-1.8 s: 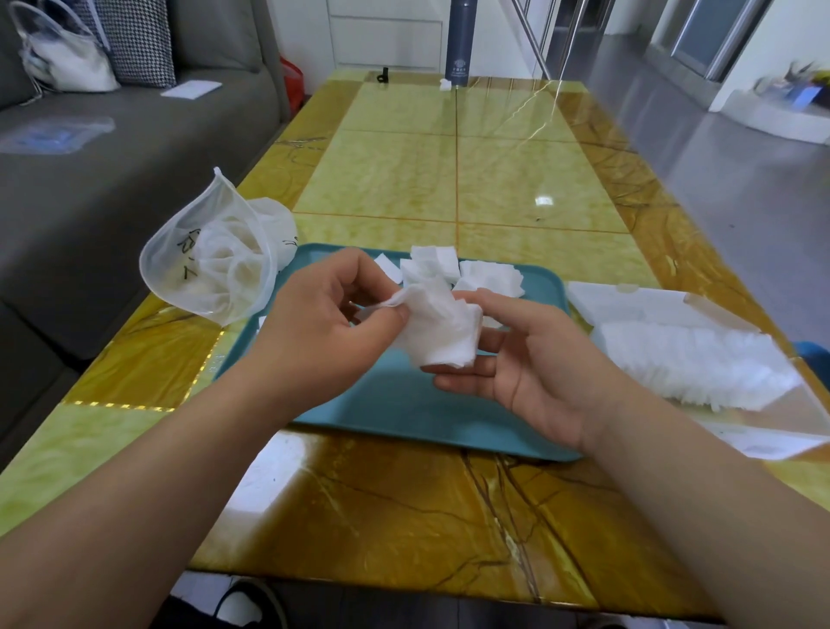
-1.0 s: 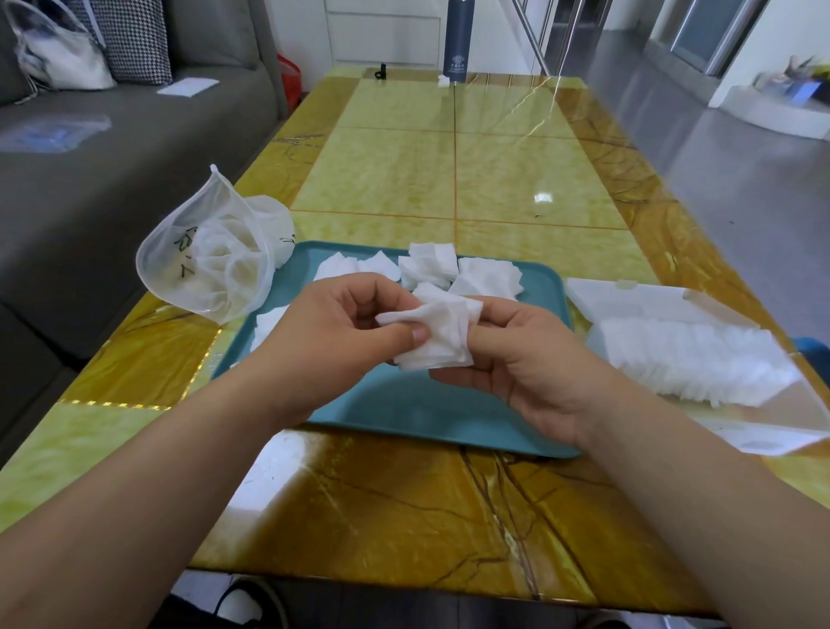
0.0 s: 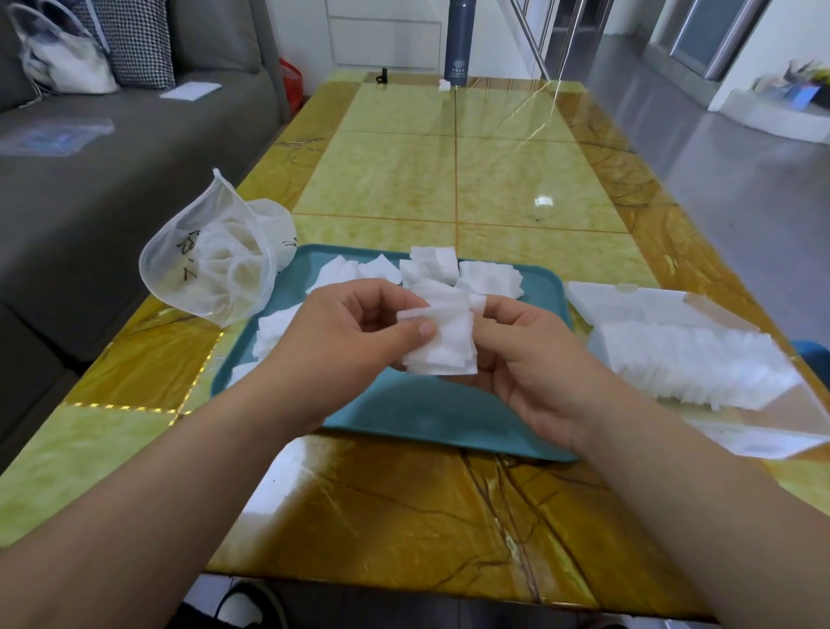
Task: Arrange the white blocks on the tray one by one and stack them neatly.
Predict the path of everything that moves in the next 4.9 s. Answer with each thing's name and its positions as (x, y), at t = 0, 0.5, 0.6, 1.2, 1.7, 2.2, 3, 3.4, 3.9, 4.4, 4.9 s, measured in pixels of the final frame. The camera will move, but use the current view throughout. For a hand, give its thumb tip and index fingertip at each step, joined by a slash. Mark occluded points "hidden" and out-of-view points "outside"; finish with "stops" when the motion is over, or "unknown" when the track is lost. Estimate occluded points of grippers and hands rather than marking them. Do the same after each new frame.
stack of white cotton pads: (441, 337) (439, 342) (441, 343) (436, 337) (442, 324) (444, 328) (440, 332) (457, 324) (440, 331) (433, 329) (429, 320)
left hand: (422, 333)/(424, 322) (429, 334)/(424, 318) (433, 336)/(421, 326) (420, 340)/(416, 332) (426, 328)/(418, 322) (416, 337)/(411, 328) (434, 337)/(427, 327) (433, 327)/(424, 325) (425, 324)/(420, 311) (411, 313)/(413, 308) (394, 301)/(404, 295)
right hand: (454, 327)/(440, 315) (456, 333)/(437, 318) (459, 327)/(436, 320) (467, 310)/(446, 316) (463, 315)/(449, 309) (473, 310)/(464, 304) (453, 319)/(433, 322) (481, 308)/(467, 312) (462, 317)/(439, 322) (448, 362)/(440, 297) (451, 354)/(444, 294)

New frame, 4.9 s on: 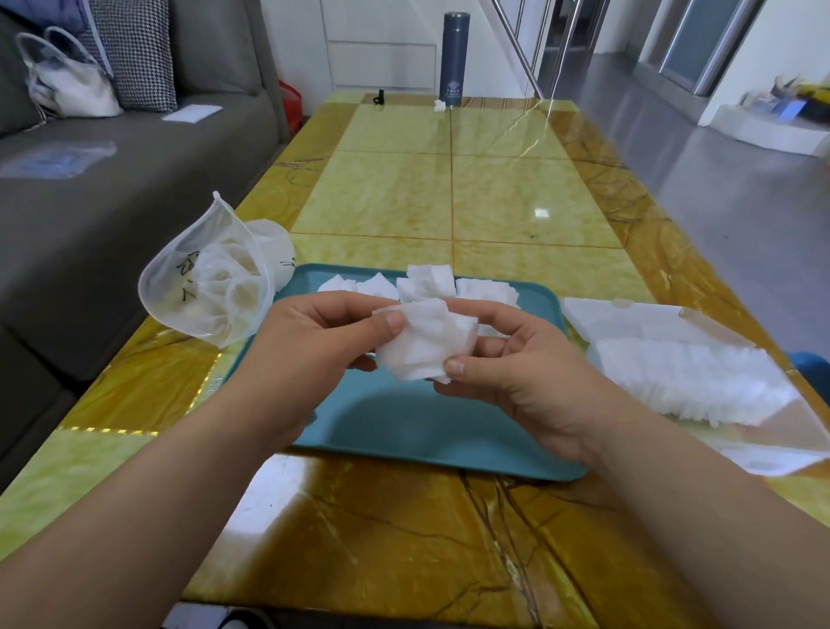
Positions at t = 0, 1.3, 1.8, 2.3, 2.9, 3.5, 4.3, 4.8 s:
stack of white cotton pads: (425, 340) (436, 341) (433, 368) (434, 367) (437, 366) (444, 380) (432, 362) (430, 379)
left hand: (391, 322)/(400, 316) (414, 327)/(401, 327) (415, 360)/(408, 358) (417, 357)/(410, 353) (402, 377)/(397, 372) (430, 378)/(438, 356) (430, 386)/(415, 330) (434, 403)/(430, 380)
right hand: (448, 374)/(440, 313) (463, 330)/(438, 327) (460, 346)/(440, 338) (459, 351)/(432, 342) (474, 340)/(455, 335) (455, 344)/(438, 337) (449, 385)/(436, 349) (446, 402)/(424, 329)

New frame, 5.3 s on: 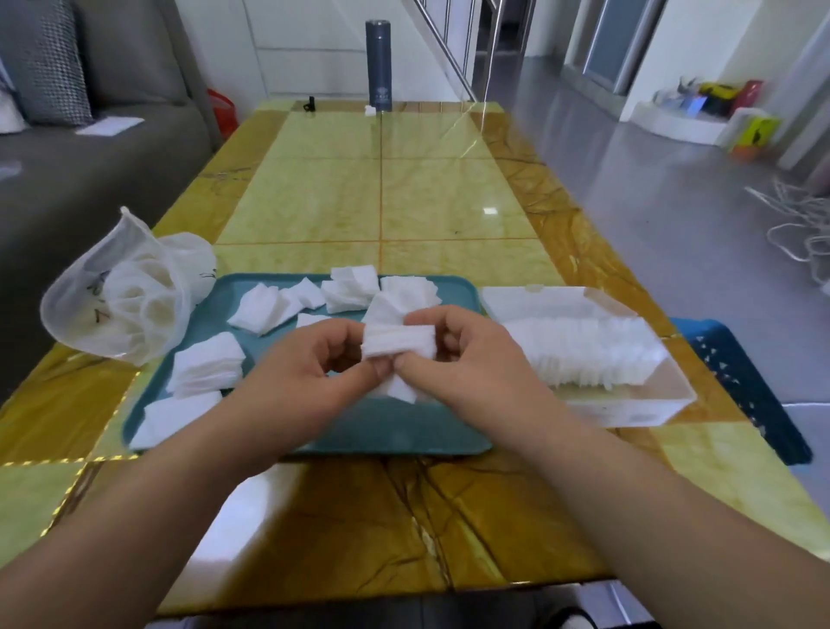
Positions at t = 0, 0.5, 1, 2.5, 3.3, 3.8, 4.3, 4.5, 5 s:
stack of white cotton pads: (398, 348) (590, 368) (528, 369) hidden hidden hidden hidden hidden (537, 384)
flat white cotton pad stack: (311, 322) (311, 322) (311, 322) (342, 404) (333, 373) (374, 373) (372, 367) (368, 361) (379, 385)
small white cotton pad stack: (384, 310) (384, 310) (384, 310) (392, 365) (401, 354) (383, 342) (380, 344) (377, 347) (379, 373)
left hand: (392, 360)/(397, 353) (536, 352)/(525, 339) (536, 371)/(520, 351) (320, 394)/(336, 394) (330, 380)/(339, 368) (365, 367)/(371, 360) (359, 361)/(350, 358) (356, 358)/(342, 351) (363, 397)/(359, 384)
right hand: (400, 359)/(403, 324) (609, 353)/(681, 381) (532, 378)/(575, 362) (382, 364)/(382, 342) (400, 353)/(391, 330) (376, 365)/(361, 341) (388, 367)/(357, 338) (384, 388)/(356, 339) (404, 384)/(399, 356)

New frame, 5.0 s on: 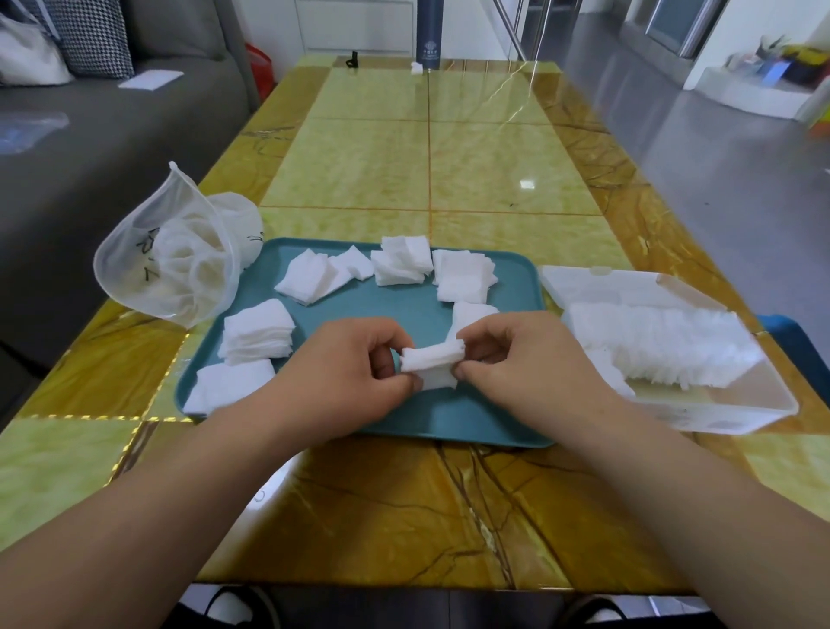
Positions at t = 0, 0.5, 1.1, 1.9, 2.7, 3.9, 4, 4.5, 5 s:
flat white cotton pad stack: (432, 366) (428, 362) (385, 370) (412, 348) (421, 353) (792, 370) (770, 376) (711, 388) hidden
small white cotton pad stack: (433, 354) (429, 350) (390, 356) (420, 336) (427, 346) (719, 353) (696, 358) (653, 373) hidden
small white cotton pad stack: (472, 318) (472, 318) (461, 360) (415, 320) (424, 339) (744, 355) (722, 361) (673, 378) hidden
left hand: (417, 379)/(414, 364) (422, 366)/(418, 362) (381, 370)/(374, 364) (407, 355)/(403, 339) (426, 381)/(410, 355) (641, 345)/(596, 302) (661, 349)/(590, 301) (627, 362)/(572, 328) (615, 360)/(578, 347)
right hand: (460, 367)/(455, 337) (472, 353)/(449, 332) (465, 357)/(476, 339) (435, 352)/(417, 330) (443, 367)/(421, 300) (739, 336)/(751, 343) (719, 352)/(737, 370) (681, 356)/(712, 346) (622, 368)/(640, 367)

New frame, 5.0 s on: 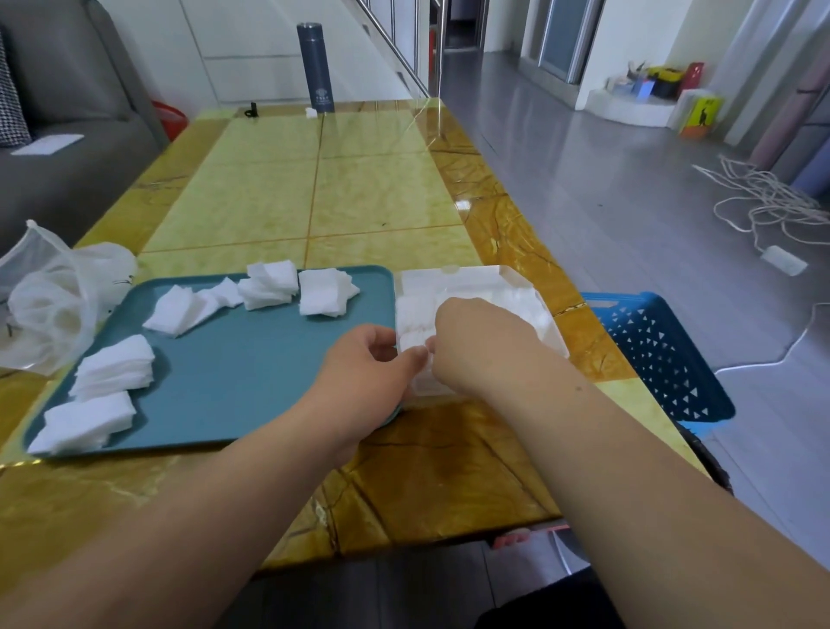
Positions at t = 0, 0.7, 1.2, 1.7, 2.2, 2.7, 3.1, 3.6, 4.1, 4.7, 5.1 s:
fanned pile of white cotton pads: (189, 306) (189, 306) (189, 306) (236, 331) (215, 350) hidden hidden hidden (174, 330) stops
loose pile of white cotton pads: (267, 284) (267, 284) (257, 290) (283, 326) (283, 370) (290, 372) (290, 372) (290, 372) (290, 372) (282, 362) (213, 369)
squarish pile of white cotton pads: (327, 292) (327, 292) (327, 292) (347, 293) (330, 317) (303, 358) stops
white square cotton pad: hidden hidden hidden hidden hidden (254, 328) (237, 300) (243, 318) (329, 321) (322, 304) (293, 299)
left hand: (425, 341)/(407, 336) (122, 381)/(124, 350) (178, 333)/(173, 302) (218, 340)/(236, 311) (247, 361)/(260, 330) (249, 335)/(249, 296) (234, 318)/(251, 310) (232, 312)/(264, 326) (288, 335)/(275, 340) (286, 358)/(280, 310) (244, 322)/(242, 314)
right hand: (434, 347)/(444, 343) (188, 390)/(216, 294) (235, 322)/(245, 259) (270, 348)/(272, 281) (306, 356)/(319, 369) (248, 313)/(254, 305) (268, 308)/(265, 314) (259, 294)/(265, 308) (334, 310)/(343, 319) (325, 295)/(334, 305) (300, 301)/(286, 303)

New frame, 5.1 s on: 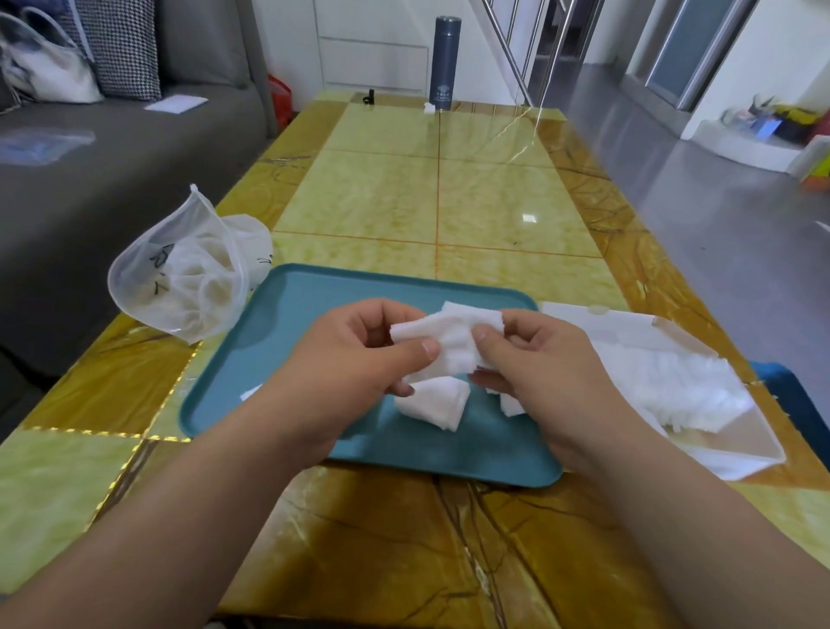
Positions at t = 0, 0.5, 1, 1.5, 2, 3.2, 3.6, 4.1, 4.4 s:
white square cotton pad: (473, 327) (452, 342) (440, 351) (446, 350) (467, 357) (448, 351) (448, 361) (458, 356) (451, 350)
white square cotton pad: (431, 345) (442, 368) (439, 359) (444, 354) (467, 357) (445, 356) (448, 362) (458, 356) (451, 350)
white square cotton pad: hidden hidden hidden hidden (428, 392) (441, 364) (445, 367) (452, 359) (451, 353)
left hand: (432, 347)/(432, 339) (433, 362)/(436, 356) (436, 357)/(412, 324) (439, 370)/(431, 380) (432, 391)/(419, 362) (428, 359)/(420, 358) (438, 363)/(428, 350) (450, 371)/(445, 363) (433, 353)/(437, 334)
right hand: (481, 331)/(465, 330) (468, 347)/(436, 346) (455, 365)/(438, 346) (437, 365)/(431, 331) (471, 347)/(466, 322) (469, 359)/(450, 319) (455, 376)/(451, 321) (446, 345)/(430, 360) (451, 365)/(447, 346)

